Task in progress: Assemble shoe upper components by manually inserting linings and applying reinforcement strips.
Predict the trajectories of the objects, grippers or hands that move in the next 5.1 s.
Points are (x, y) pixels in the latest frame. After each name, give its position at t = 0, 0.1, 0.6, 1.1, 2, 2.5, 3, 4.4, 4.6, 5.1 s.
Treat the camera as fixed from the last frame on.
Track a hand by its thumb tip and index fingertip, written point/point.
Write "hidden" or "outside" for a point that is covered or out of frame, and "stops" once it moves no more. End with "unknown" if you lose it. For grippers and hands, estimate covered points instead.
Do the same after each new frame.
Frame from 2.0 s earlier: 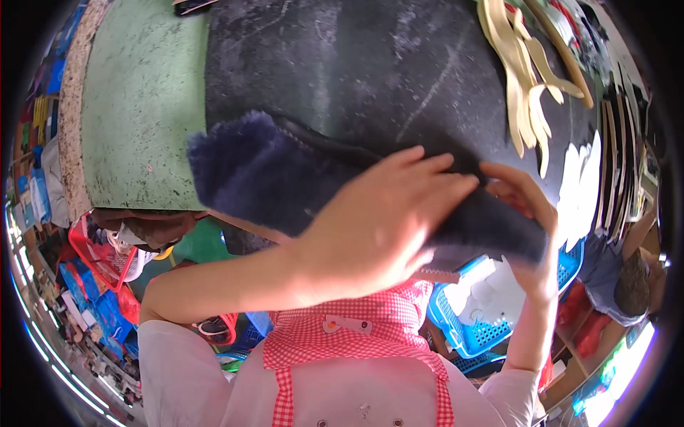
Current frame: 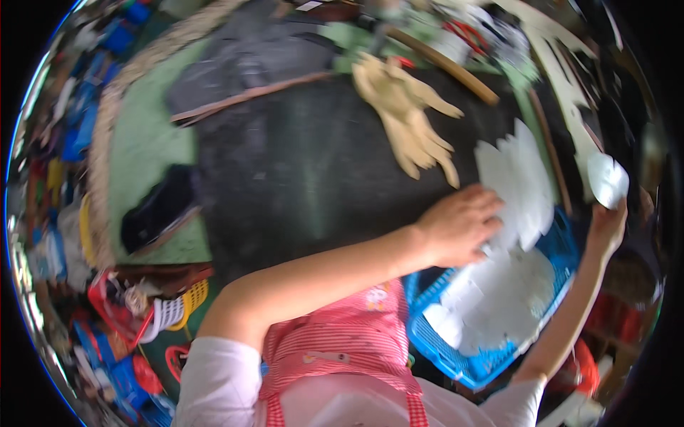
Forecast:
dark fur-lined shoe upper: (254, 75) (254, 75) (253, 72) (222, 84) (258, 196) (281, 206) (282, 201) (285, 222) (291, 229) (301, 224)
white notched heel stiffener: (607, 179) (578, 177) (532, 227) (478, 171) (375, 79) (348, 217) (321, 209) (323, 285) (331, 284) (324, 279)
left hand: (483, 255)/(501, 234) (473, 238)/(492, 231) (249, 64)/(246, 49) (176, 63)/(197, 36) (271, 238)/(280, 218) (257, 223)/(261, 210) (258, 227)/(271, 212) (253, 253)/(259, 274) (277, 277)/(276, 269) (281, 266)/(275, 260)
right hand: (616, 209)/(615, 196) (602, 199)/(599, 184) (537, 165)/(525, 183) (469, 123)/(457, 145) (367, 52)/(354, 65) (341, 231)/(352, 186) (314, 235)/(333, 190) (323, 300)/(331, 289) (327, 297)/(339, 288) (323, 286)/(327, 276)

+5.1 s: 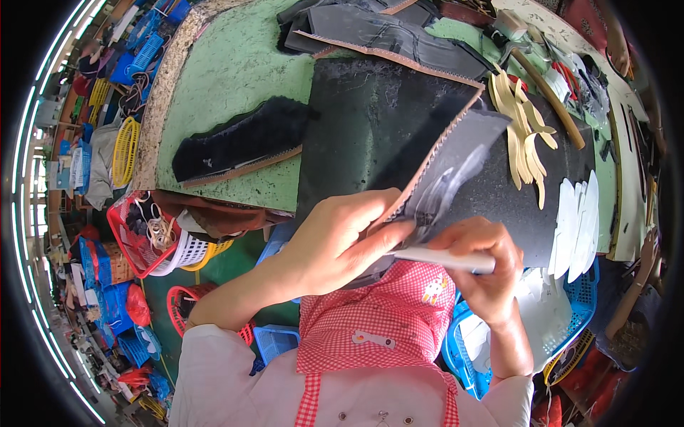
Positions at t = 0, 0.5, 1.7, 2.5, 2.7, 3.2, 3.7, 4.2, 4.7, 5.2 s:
dark fur-lined shoe upper: (427, 197) (419, 213) (413, 279) (401, 245) (412, 215) (447, 136) (424, 124) (407, 241) stops
white notched heel stiffener: (440, 258) (426, 244) (415, 288) (417, 242) (416, 188) (410, 170) (402, 148) (414, 243) stops
wavy beige reinforcement strip: hidden hidden hidden hidden hidden hidden hidden hidden (555, 150) (568, 175)
left hand: (406, 235)/(393, 227) (403, 268)/(416, 226) (382, 302)/(394, 270) (418, 220)/(402, 206) (406, 190)/(402, 169) (402, 199)/(392, 191) (385, 207)/(381, 198) (443, 205)/(458, 199) (503, 135)/(532, 119) (523, 166)/(551, 132)
right hand: (431, 265)/(451, 255) (446, 255)/(470, 207) (467, 274)/(464, 253) (439, 224)/(445, 212) (442, 181)/(460, 172) (495, 225)/(514, 219) (430, 173)/(461, 115) (540, 157)/(543, 154) (544, 159)/(542, 152) (574, 193)/(569, 171)

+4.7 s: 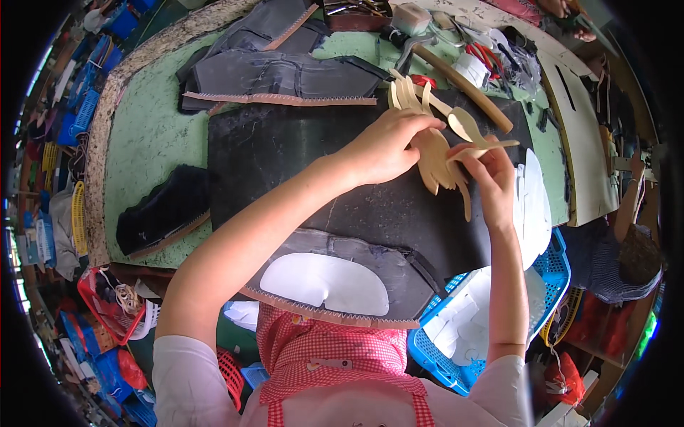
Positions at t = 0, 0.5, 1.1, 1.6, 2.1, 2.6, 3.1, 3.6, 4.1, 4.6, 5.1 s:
dark fur-lined shoe upper: (333, 275) (333, 275) (333, 275) (324, 273) (319, 268) (319, 273) (324, 277) (334, 272) (326, 253) (322, 231) (317, 243)
white notched heel stiffener: (325, 284) (325, 284) (325, 284) (325, 284) (325, 284) (325, 284) (325, 284) (331, 287) (331, 270) (336, 267) (338, 284)
wavy beige reinforcement strip: (476, 144) (492, 170) (486, 247) (314, 246) (324, 243) (331, 248) (333, 251) (332, 245) (333, 238) (316, 229) (325, 244)
left hand: (413, 144)/(444, 117) (441, 172)/(465, 128) (272, 200)/(298, 187) (288, 299)/(300, 273) (284, 296)/(293, 258) (312, 311)/(333, 267) (349, 320)/(356, 268) (318, 309)/(328, 275) (303, 286)/(316, 272) (302, 297)/(319, 280) (321, 299)/(322, 286)
right hand: (463, 158)/(462, 150) (503, 189)/(493, 166) (489, 249)/(479, 248) (317, 253)/(317, 241) (331, 250)/(335, 236) (368, 258)/(375, 246) (411, 263)/(414, 257) (351, 319)/(349, 284) (350, 301)/(344, 284) (371, 299)/(352, 279) (339, 202)/(342, 160)

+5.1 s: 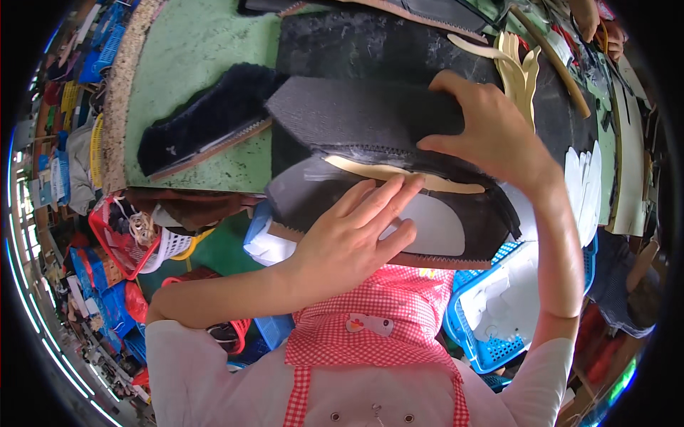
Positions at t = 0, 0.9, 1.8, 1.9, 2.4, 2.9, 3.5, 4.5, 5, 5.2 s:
dark fur-lined shoe upper: (390, 176) (364, 230) (398, 223) (395, 221) (373, 222) (205, 107) stops
dark fur-lined shoe upper: (411, 9) (411, 9) (411, 9) (411, 9) (411, 9) (411, 9) (411, 9) (306, 55) (345, 134) (354, 142)
white notched heel stiffener: (411, 226) hidden (438, 252) (439, 250) hidden hidden hidden hidden hidden hidden
white notched heel stiffener: hidden hidden hidden hidden hidden hidden (620, 245) (577, 195) (509, 163) (449, 165)
left hand: (387, 241)/(393, 226) (321, 159)/(334, 140) (438, 220)/(465, 197) (435, 224)/(462, 202) (390, 267)/(436, 232) (442, 183)/(478, 153) (550, 197)/(566, 170) outside (314, 149)/(301, 137) (321, 141)/(335, 129)
right hand: (434, 131)/(442, 88) (395, 246)/(384, 189) (485, 221)/(489, 195) (481, 223)/(484, 201) (453, 223)/(459, 210) (593, 186)/(606, 175) (634, 234)/(637, 230) (584, 185)/(567, 190) (519, 176)/(508, 156) (451, 194)/(456, 156)

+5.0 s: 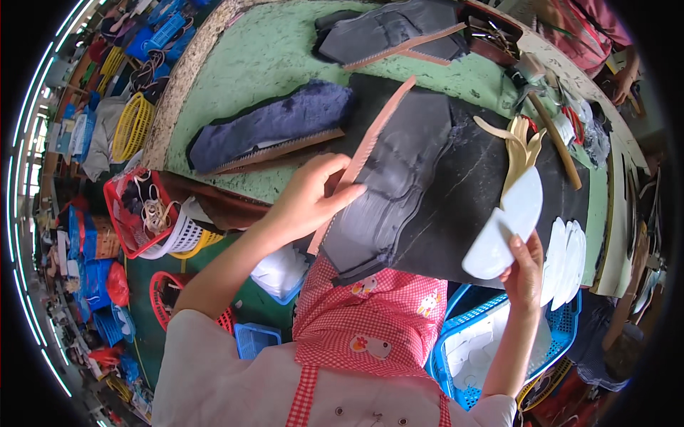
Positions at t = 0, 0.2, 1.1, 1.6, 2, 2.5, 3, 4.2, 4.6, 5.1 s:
dark fur-lined shoe upper: (387, 181) (397, 188) (406, 247) (411, 286) (421, 294) (440, 243) (436, 247) (411, 243) (420, 254) (420, 254)
white notched heel stiffener: (506, 224) (460, 218) (424, 262) (408, 293) (414, 293) (456, 227) (445, 250) (415, 253) stops
wavy beige reinforcement strip: hidden hidden hidden hidden hidden hidden hidden hidden (522, 162) (594, 232)
left hand: (361, 188)/(350, 176) (372, 182)/(381, 176) (376, 267)/(401, 244) (371, 303)/(381, 288) (397, 294)/(392, 277) (451, 216)/(439, 197) (452, 231)/(441, 218) (402, 311)/(416, 301) (499, 162)/(525, 143) (504, 155)/(525, 141)
right hand: (512, 234)/(506, 219) (458, 238)/(466, 212) (487, 264)/(507, 240) (463, 271)/(495, 261) (434, 291)/(441, 277) (493, 214)/(500, 200) (459, 246)/(463, 226) (430, 218)/(423, 191) (519, 155)/(524, 160) (590, 227)/(595, 221)

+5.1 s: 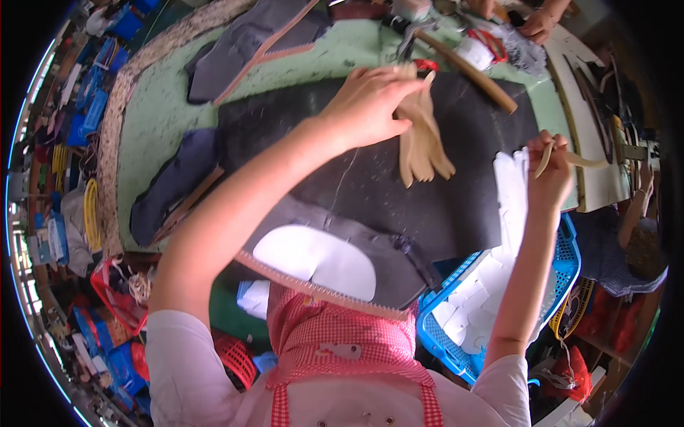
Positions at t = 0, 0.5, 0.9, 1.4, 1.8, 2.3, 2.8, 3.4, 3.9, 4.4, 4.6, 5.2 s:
dark fur-lined shoe upper: (329, 258) (329, 258) (330, 258) (326, 258) (327, 258) (336, 267) (336, 246) (306, 166) (312, 213) (306, 259) (296, 242) (316, 250)
white notched heel stiffener: (315, 262) (315, 262) (315, 262) (315, 262) (315, 262) (315, 262) (359, 248) (335, 201) (346, 251) hidden hidden hidden
wavy beige reinforcement strip: (558, 155) (499, 191) (313, 241) (320, 227) (332, 232) (338, 237) (329, 217) (309, 147) (325, 213) hidden hidden hidden
left hand: (405, 113)/(423, 88) (292, 247)/(300, 222) (295, 280)/(299, 266) (294, 277)/(303, 258) (279, 282)/(304, 239) (349, 308)/(354, 253) (324, 281)/(330, 250) (294, 232)/(300, 221) (328, 266)/(322, 258) (242, 228)/(242, 200) (253, 217)/(261, 199) (295, 291)/(301, 226)
right hand: (551, 151)/(554, 141) (515, 168)/(482, 192) (321, 242)/(321, 233) (327, 225)/(331, 223) (376, 235)/(375, 226) (420, 226)/(421, 218) (381, 262)/(395, 211) (387, 231)/(370, 216) (345, 173)/(339, 145) (352, 267)/(335, 240) (343, 270)/(312, 226) (394, 251)/(378, 213)

